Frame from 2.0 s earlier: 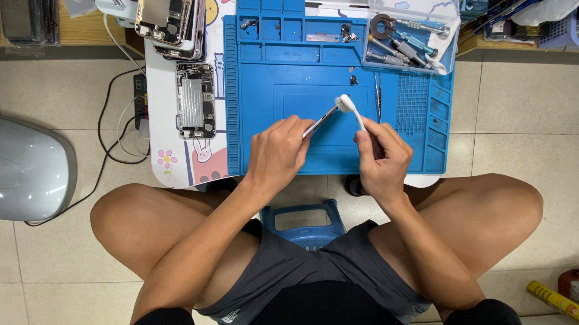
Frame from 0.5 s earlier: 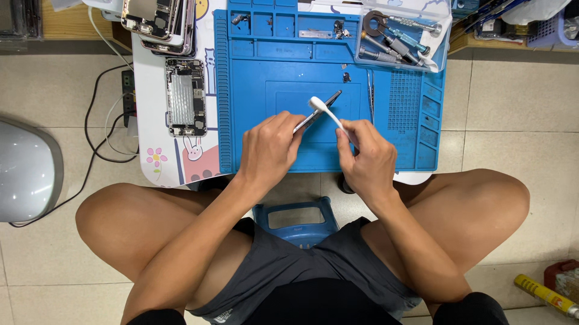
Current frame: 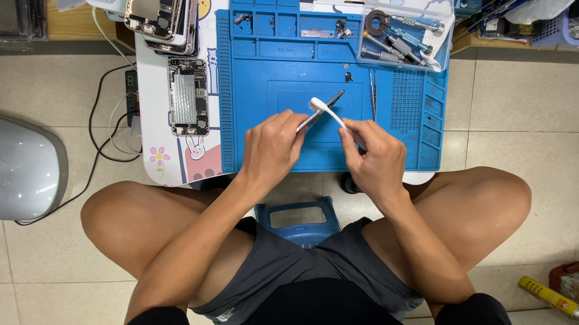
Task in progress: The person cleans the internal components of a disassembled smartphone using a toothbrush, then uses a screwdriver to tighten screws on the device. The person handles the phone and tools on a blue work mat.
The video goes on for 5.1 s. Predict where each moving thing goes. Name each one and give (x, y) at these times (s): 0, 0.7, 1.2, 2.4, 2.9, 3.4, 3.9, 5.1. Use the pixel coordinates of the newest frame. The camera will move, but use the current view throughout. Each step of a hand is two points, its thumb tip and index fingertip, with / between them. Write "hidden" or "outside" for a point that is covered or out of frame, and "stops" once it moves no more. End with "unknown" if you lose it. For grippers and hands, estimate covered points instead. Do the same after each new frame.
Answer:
opened smartphone: (320, 111) (319, 112) (315, 103) (319, 111) (310, 119) (313, 123) (325, 128) (321, 124)
pink and white toothbrush: (347, 130) (344, 132) (361, 126) (374, 109) (428, 90) (437, 96) (462, 39) outside
left hand: (302, 126)/(306, 123) (300, 124)/(302, 121) (304, 112)/(306, 118) (313, 118)/(311, 132) (294, 123)/(294, 132) (302, 121)/(295, 135) (319, 127)/(312, 127) (308, 117)/(298, 105)
right hand: (343, 128)/(342, 126) (338, 132)/(333, 128) (361, 121)/(353, 125) (372, 105)/(374, 113) (425, 85)/(431, 82) (437, 93)/(431, 88) (451, 40)/(447, 23) outside

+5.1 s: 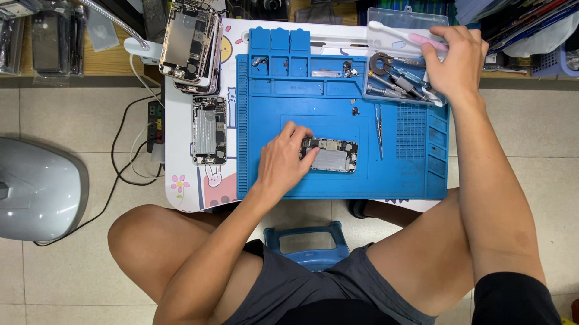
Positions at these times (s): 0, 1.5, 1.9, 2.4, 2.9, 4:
blue precision screwdriver: (411, 78) (411, 78) (411, 78) (411, 78) (412, 73) (371, 136)
left hand: (317, 149)/(308, 137) (315, 165)/(305, 147) (321, 161)/(312, 147) (317, 157)/(312, 142) (332, 156)/(320, 133) (311, 118)/(309, 109)
right hand: (426, 44)/(431, 30) (337, 183)/(356, 160) (319, 185)/(339, 155) (407, 82)/(408, 85) (421, 79)/(420, 71) (358, 136)/(361, 135)

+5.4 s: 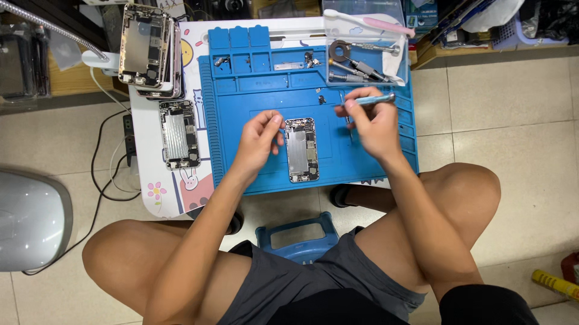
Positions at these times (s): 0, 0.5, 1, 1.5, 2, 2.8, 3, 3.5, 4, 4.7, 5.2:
blue precision screwdriver: (368, 101) (351, 139) (338, 133) (338, 132) (337, 126) (333, 122) (333, 122) (317, 107) (308, 105) (305, 109) (305, 109)
left hand: (277, 118)/(283, 121) (292, 144)/(302, 145) (289, 135)/(298, 135) (293, 136)/(302, 136) (288, 134)/(300, 131) (287, 133)/(297, 127) (290, 133)/(298, 129) (291, 148)/(276, 126) (293, 147)/(288, 130) stops
right hand: (347, 102)/(345, 100) (327, 139)/(327, 135) (311, 133)/(311, 130) (314, 131)/(313, 128) (313, 128)/(314, 125) (309, 124)/(310, 121) (308, 124)/(310, 122) (301, 109)/(303, 112) (292, 107)/(296, 110) (290, 112)/(293, 113) (289, 112)/(292, 113)

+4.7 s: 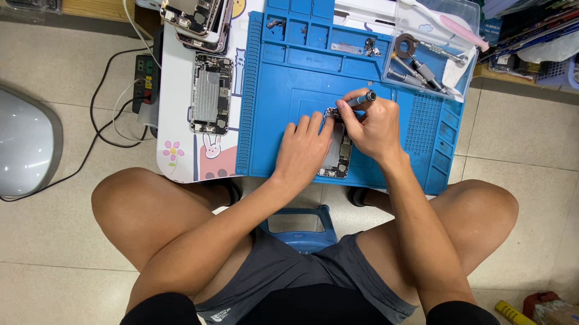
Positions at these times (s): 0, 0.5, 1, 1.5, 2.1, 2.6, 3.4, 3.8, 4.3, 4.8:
blue precision screwdriver: (356, 101) (356, 102) (353, 103) (353, 103) (352, 104) (349, 106) (347, 105) (345, 104) (343, 102) hidden
right hand: (341, 102)/(344, 103) (340, 101)/(343, 103) (338, 102)/(340, 102) (338, 101)/(342, 102) (337, 102)/(341, 102) (332, 104)/(334, 106) (341, 98)/(339, 93) (340, 100)/(338, 90) (340, 97)/(341, 94) (338, 100)/(344, 95)

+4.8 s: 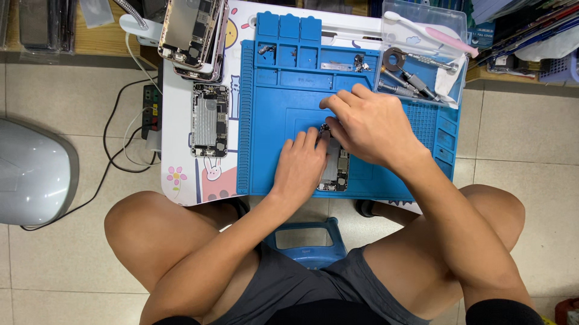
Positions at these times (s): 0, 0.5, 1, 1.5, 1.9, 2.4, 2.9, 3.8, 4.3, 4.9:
left hand: (325, 156)/(323, 139) (326, 156)/(324, 137) (326, 155)/(324, 137) (326, 156)/(325, 137) (326, 156)/(324, 138) (325, 157)/(322, 143) (326, 156)/(324, 139) (326, 154)/(324, 133) (326, 157)/(325, 137) (330, 136)/(327, 123)
right hand: (329, 117)/(335, 113) (337, 116)/(338, 114) (328, 117)/(334, 116) (333, 115)/(341, 120) (336, 117)/(344, 124) (331, 121)/(336, 120) (334, 121)/(338, 115) (330, 112)/(327, 112) (336, 118)/(336, 111) (376, 111)/(384, 107)

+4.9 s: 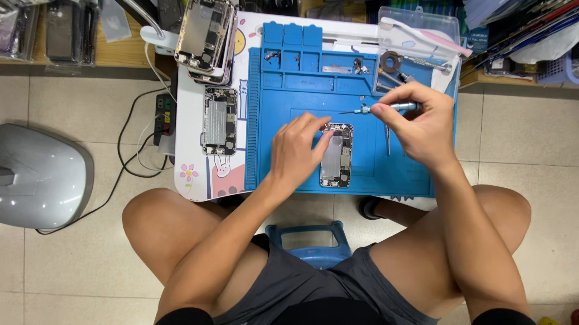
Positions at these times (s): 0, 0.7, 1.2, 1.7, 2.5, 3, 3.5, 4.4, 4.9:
blue precision screwdriver: (384, 108) (391, 131) (377, 127) (375, 128) (388, 114) (358, 119) (352, 118) (346, 118) (344, 120)
left hand: (332, 133)/(330, 122) (344, 139)/(346, 128) (346, 134)/(347, 123) (340, 128)/(342, 121) (344, 141)/(333, 112) (337, 168)/(327, 140) stops
right hand: (374, 107)/(381, 104) (401, 122)/(391, 127) (375, 124)/(369, 122) (369, 126)/(366, 122) (378, 108)/(376, 110) (343, 114)/(350, 117) (337, 117)/(343, 120) stops

